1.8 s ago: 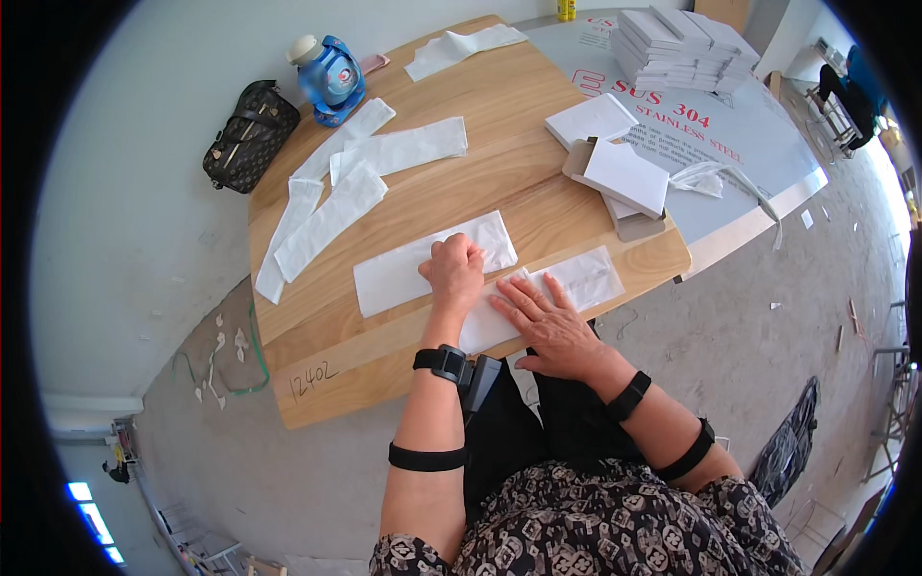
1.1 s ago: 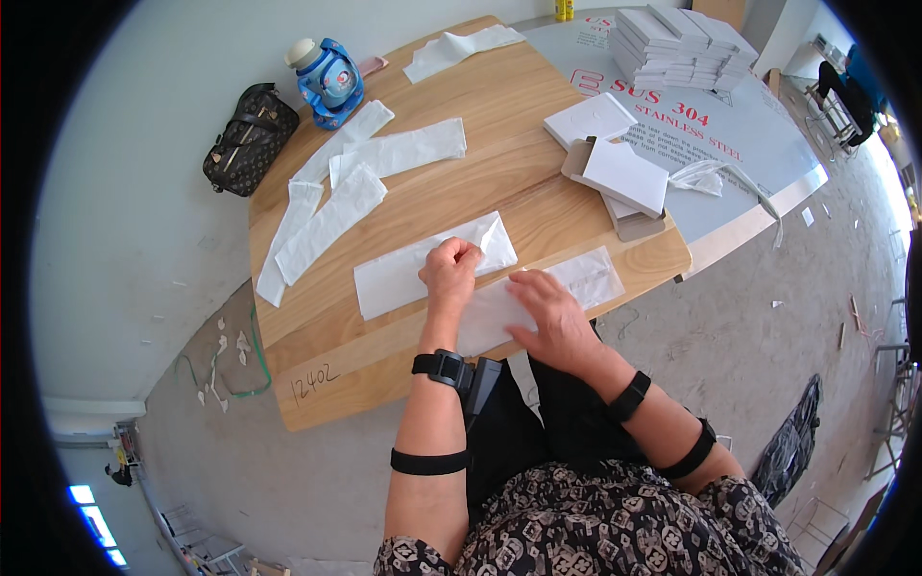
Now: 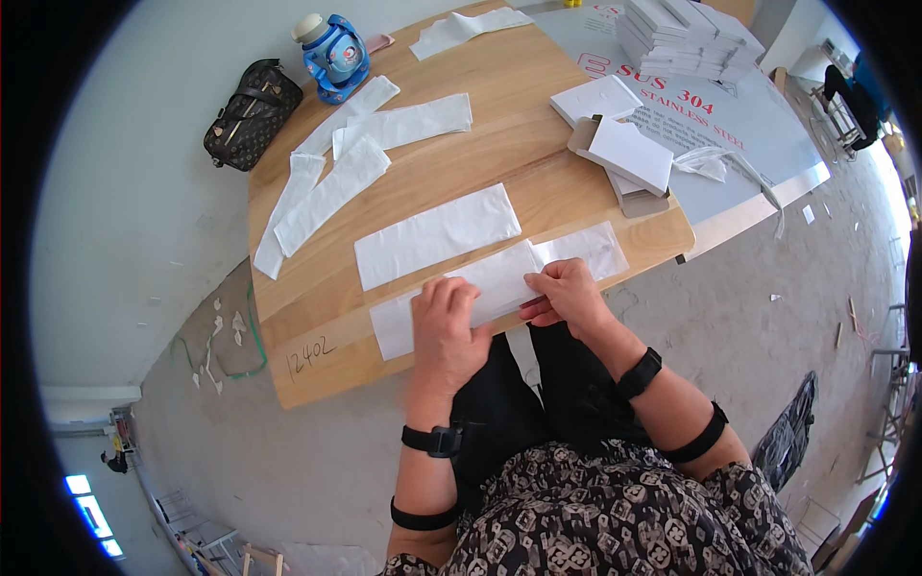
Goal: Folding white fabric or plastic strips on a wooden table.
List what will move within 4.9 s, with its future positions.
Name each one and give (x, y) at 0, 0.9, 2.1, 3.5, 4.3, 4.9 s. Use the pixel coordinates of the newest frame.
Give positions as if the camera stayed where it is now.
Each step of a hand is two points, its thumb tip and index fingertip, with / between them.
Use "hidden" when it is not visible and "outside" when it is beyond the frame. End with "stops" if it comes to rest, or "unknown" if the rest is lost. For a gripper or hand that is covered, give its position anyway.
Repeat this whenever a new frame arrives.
white plastic strip: (579, 252) (579, 252) (579, 252) (564, 263) (519, 273) (497, 281)
white plastic strip: (473, 288) (446, 300) (449, 293) (446, 304) (441, 307) (424, 312)
left hand: (476, 321)/(476, 303) (501, 297)/(500, 295) (494, 292)/(492, 286) (393, 326)/(359, 310) (512, 269)/(510, 278) (472, 274)/(466, 293)
right hand: (527, 275)/(529, 293) (515, 293)/(525, 308) (535, 272)/(544, 280) (592, 258)/(613, 235) (532, 284)/(532, 248) (532, 350)/(515, 279)

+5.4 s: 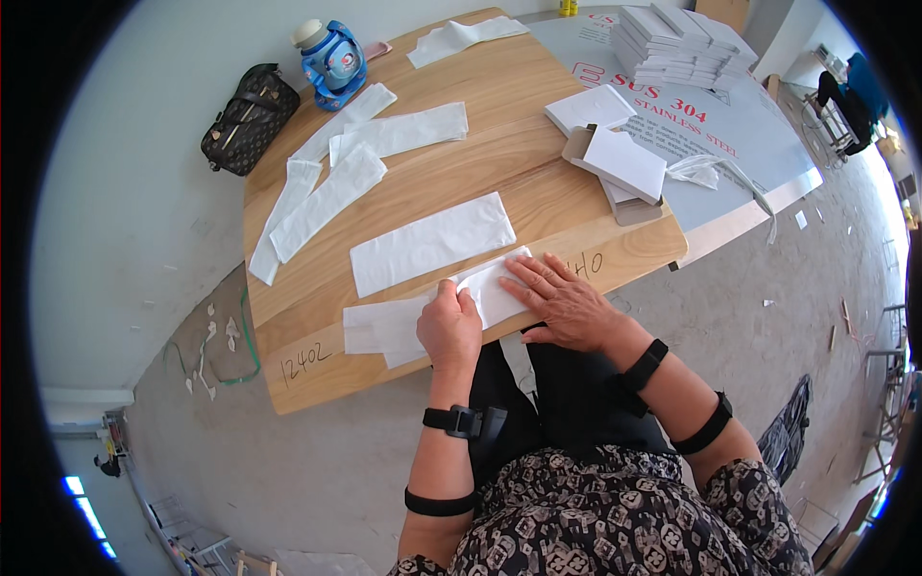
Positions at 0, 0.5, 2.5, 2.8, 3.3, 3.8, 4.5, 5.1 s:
white plastic strip: (415, 320) (406, 323) (482, 274) (515, 284) (508, 288) (513, 284) stops
left hand: (464, 291)/(457, 301) (479, 307)/(459, 269) (418, 335)/(408, 324) (439, 328)/(441, 324) (442, 328)/(443, 324) (418, 323)/(410, 319) (385, 333)/(384, 328) (501, 324)/(496, 310)
right hand: (523, 342)/(505, 278) (532, 325)/(514, 266) (562, 242)/(552, 230) (596, 248)/(592, 241) (565, 277)/(575, 235) (473, 362)/(456, 289) (486, 363)/(451, 295) (499, 283)/(516, 298)

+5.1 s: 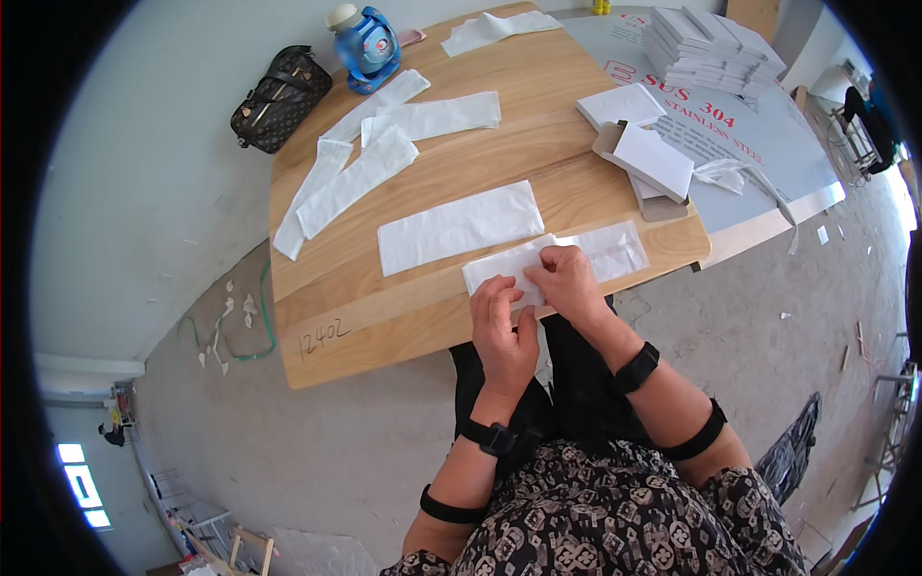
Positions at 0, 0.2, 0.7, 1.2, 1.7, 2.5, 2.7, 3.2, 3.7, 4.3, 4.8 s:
white plastic strip: (461, 228) (461, 228) (461, 228) (461, 228) (461, 228) (439, 233) (440, 232) (445, 234) stops
left hand: (523, 311)/(519, 296) (485, 321)/(473, 296) (499, 308)/(457, 283) (524, 312)/(487, 266) (523, 318)/(482, 269) (500, 233)/(496, 234) (498, 229)/(493, 234) (513, 230)/(506, 227) (510, 222)/(511, 224) (508, 220)/(505, 224) (511, 228)/(508, 228)
right hand: (523, 271)/(538, 286) (539, 268)/(549, 275) (545, 260)/(546, 273) (550, 258)/(555, 265) (540, 299)/(540, 274) (548, 282)/(545, 266) (548, 245)/(550, 242) (522, 222)/(517, 232) (521, 221)/(521, 227) (521, 227)/(512, 228) (521, 226)/(520, 234)

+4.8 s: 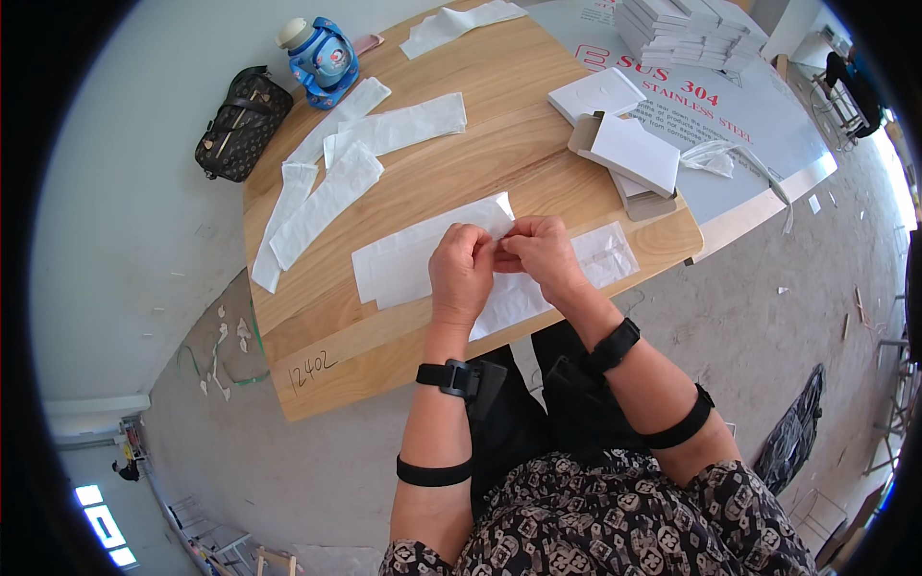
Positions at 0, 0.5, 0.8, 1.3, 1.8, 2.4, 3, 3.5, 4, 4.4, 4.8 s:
white plastic strip: (424, 259) (423, 260) (424, 259) (423, 260) (460, 251) (454, 301) (444, 316) stops
left hand: (490, 240)/(486, 240) (488, 243)/(490, 233) (490, 243)/(498, 228) (490, 232)/(487, 232) (460, 272)/(465, 249) (430, 338)/(435, 327) (492, 320)/(511, 299) (504, 297)/(499, 297) (494, 291)/(496, 291) (492, 292)/(497, 293) (483, 290)/(489, 290)
right hand: (500, 238)/(499, 246) (504, 232)/(500, 240) (506, 233)/(501, 241) (510, 239)/(502, 235) (511, 238)/(502, 242) (518, 271)/(518, 287) (524, 305)/(525, 307) (518, 305)/(513, 305) (502, 301)/(509, 307) (514, 295)/(515, 308) (526, 289)/(536, 299)

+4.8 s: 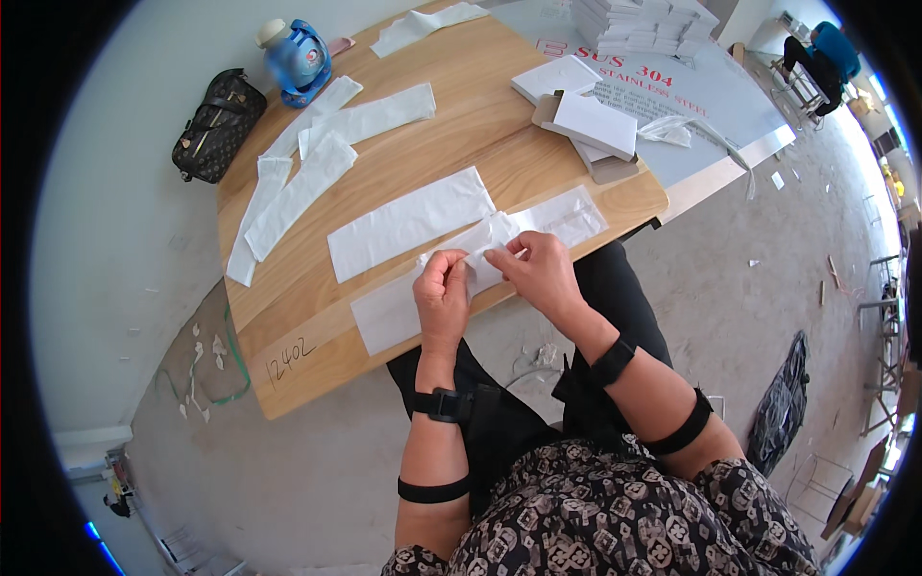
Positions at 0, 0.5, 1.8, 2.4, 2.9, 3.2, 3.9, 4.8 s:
white plastic strip: (562, 219) (562, 219) (562, 219) (562, 219) (552, 228) (551, 230) (551, 223) (486, 249)
white plastic strip: (416, 288) (436, 282) (450, 271) (430, 280) (435, 279) (435, 279) (435, 279) (402, 299)
left hand: (459, 261)/(465, 260) (370, 326)/(356, 326) (458, 291)/(443, 261) (386, 312)/(350, 290) (543, 285)/(506, 231) (544, 286)/(513, 230) (543, 287)/(506, 229) (450, 262)/(453, 268)
right hand: (502, 256)/(512, 267) (519, 256)/(523, 260) (524, 247)/(531, 252) (522, 243)/(531, 247) (573, 222)/(591, 202) (582, 226)/(594, 212) (575, 196)/(576, 196) (497, 301)/(496, 276)

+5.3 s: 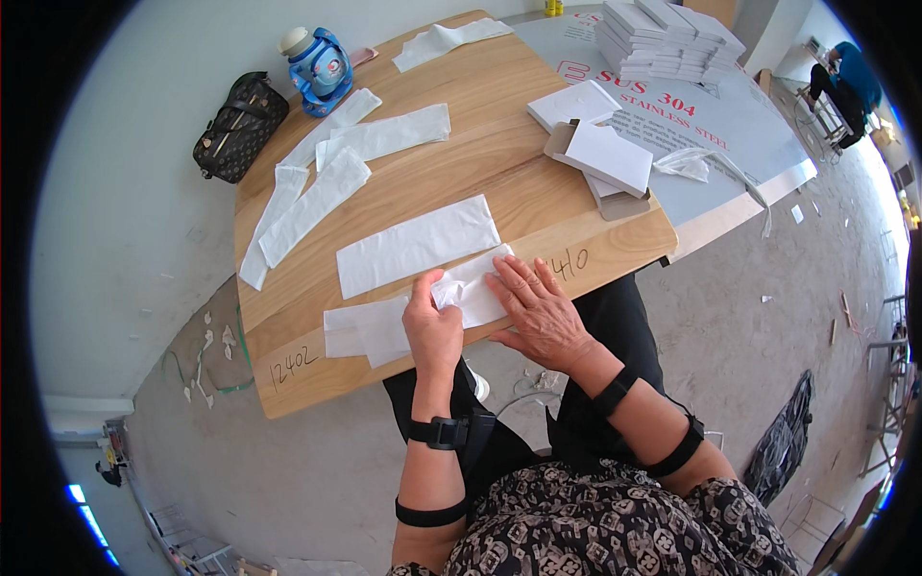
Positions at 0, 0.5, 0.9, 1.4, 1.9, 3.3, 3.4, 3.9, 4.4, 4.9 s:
white plastic strip: (399, 321) (395, 322) (394, 322) (390, 324) (387, 325) (418, 302) (417, 299) (493, 280) stops
left hand: (445, 304)/(439, 277) (437, 301)/(443, 284) (449, 309)/(444, 279) (473, 331)/(451, 259) (472, 330)/(444, 264) (411, 346)/(375, 328) (397, 348)/(359, 334) (412, 332)/(412, 331) (421, 333)/(420, 331) (377, 332)/(376, 337)
right hand: (493, 340)/(492, 279) (493, 341)/(494, 271) (501, 332)/(499, 262) (533, 304)/(496, 250) (515, 319)/(497, 249) (445, 283)/(437, 288) (458, 272)/(449, 270) (582, 250)/(577, 238) (509, 305)/(511, 245) (463, 368)/(440, 296)

